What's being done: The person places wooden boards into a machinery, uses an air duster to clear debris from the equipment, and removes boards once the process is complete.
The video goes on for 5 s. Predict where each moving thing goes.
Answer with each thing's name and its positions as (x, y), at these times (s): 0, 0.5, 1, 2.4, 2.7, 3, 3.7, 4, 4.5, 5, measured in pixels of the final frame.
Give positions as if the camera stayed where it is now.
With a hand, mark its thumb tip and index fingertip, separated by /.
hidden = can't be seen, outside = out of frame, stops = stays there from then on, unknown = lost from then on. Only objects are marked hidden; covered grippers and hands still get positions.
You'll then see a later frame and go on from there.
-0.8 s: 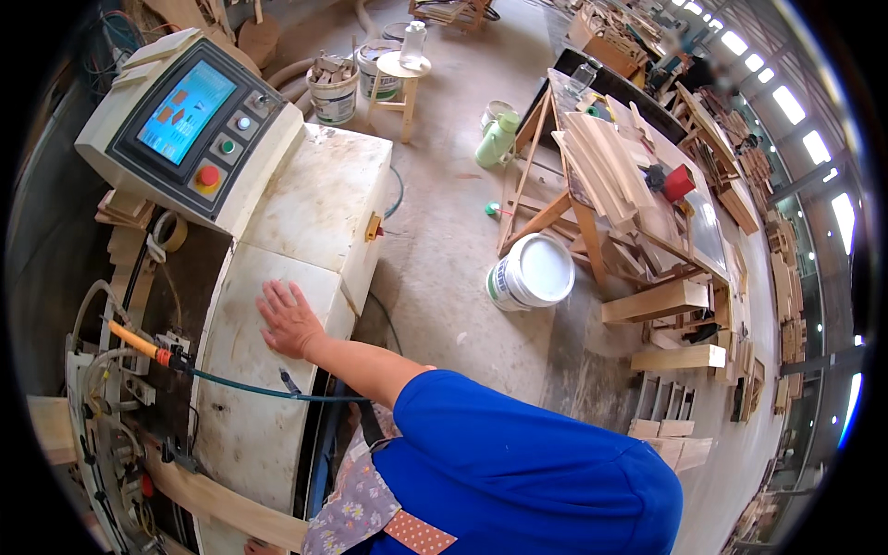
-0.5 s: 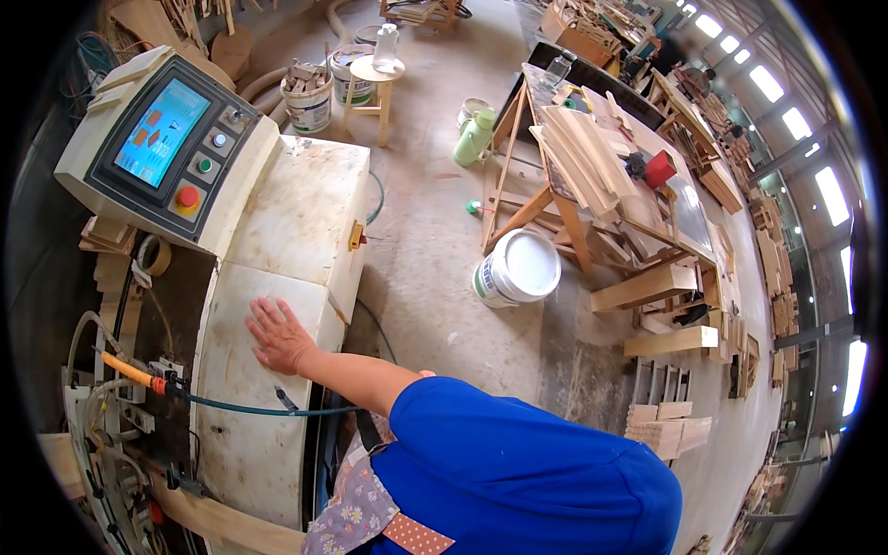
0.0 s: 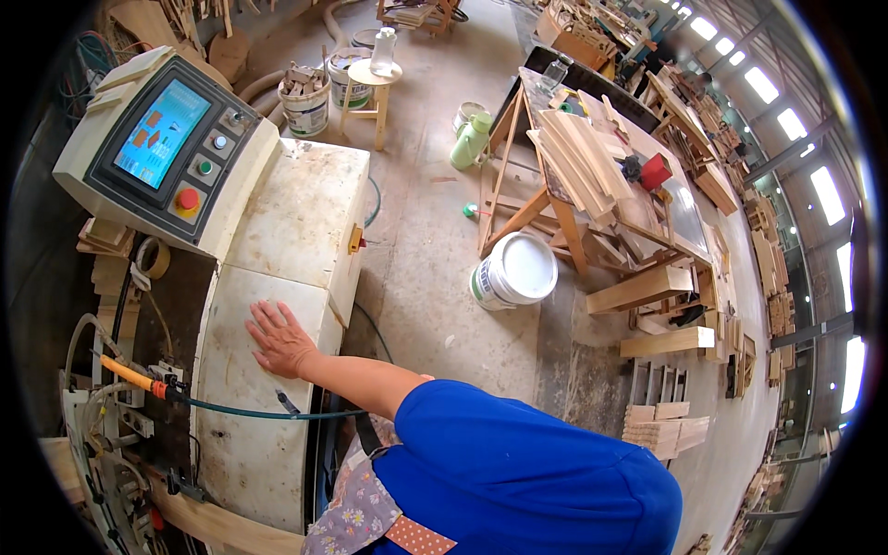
left hand: (255, 548)/(253, 551) outside outside (267, 553)/(275, 554) stops

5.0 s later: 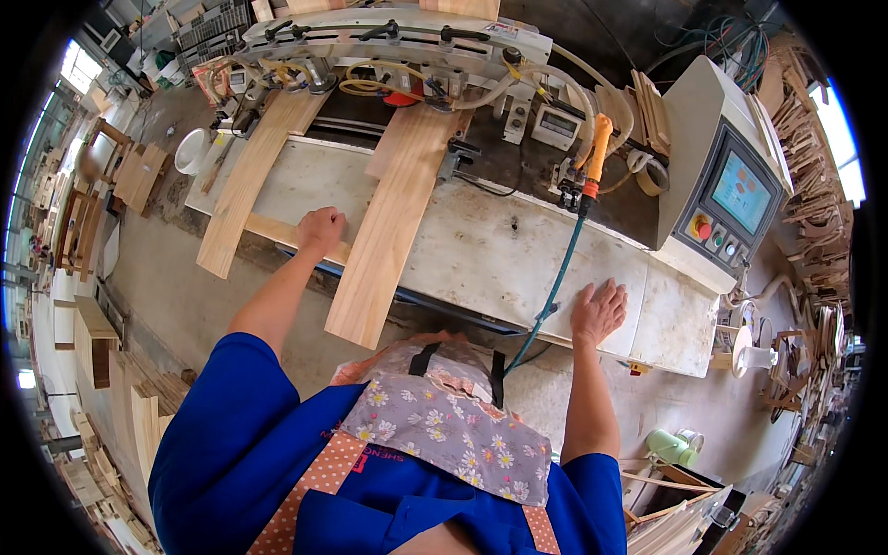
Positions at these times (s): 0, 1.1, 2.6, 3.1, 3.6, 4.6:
left hand: (340, 215)/(333, 224) (339, 215)/(331, 224) (333, 225)/(334, 210) (286, 202)/(270, 168) (255, 193)/(237, 162) (198, 128)/(209, 132)

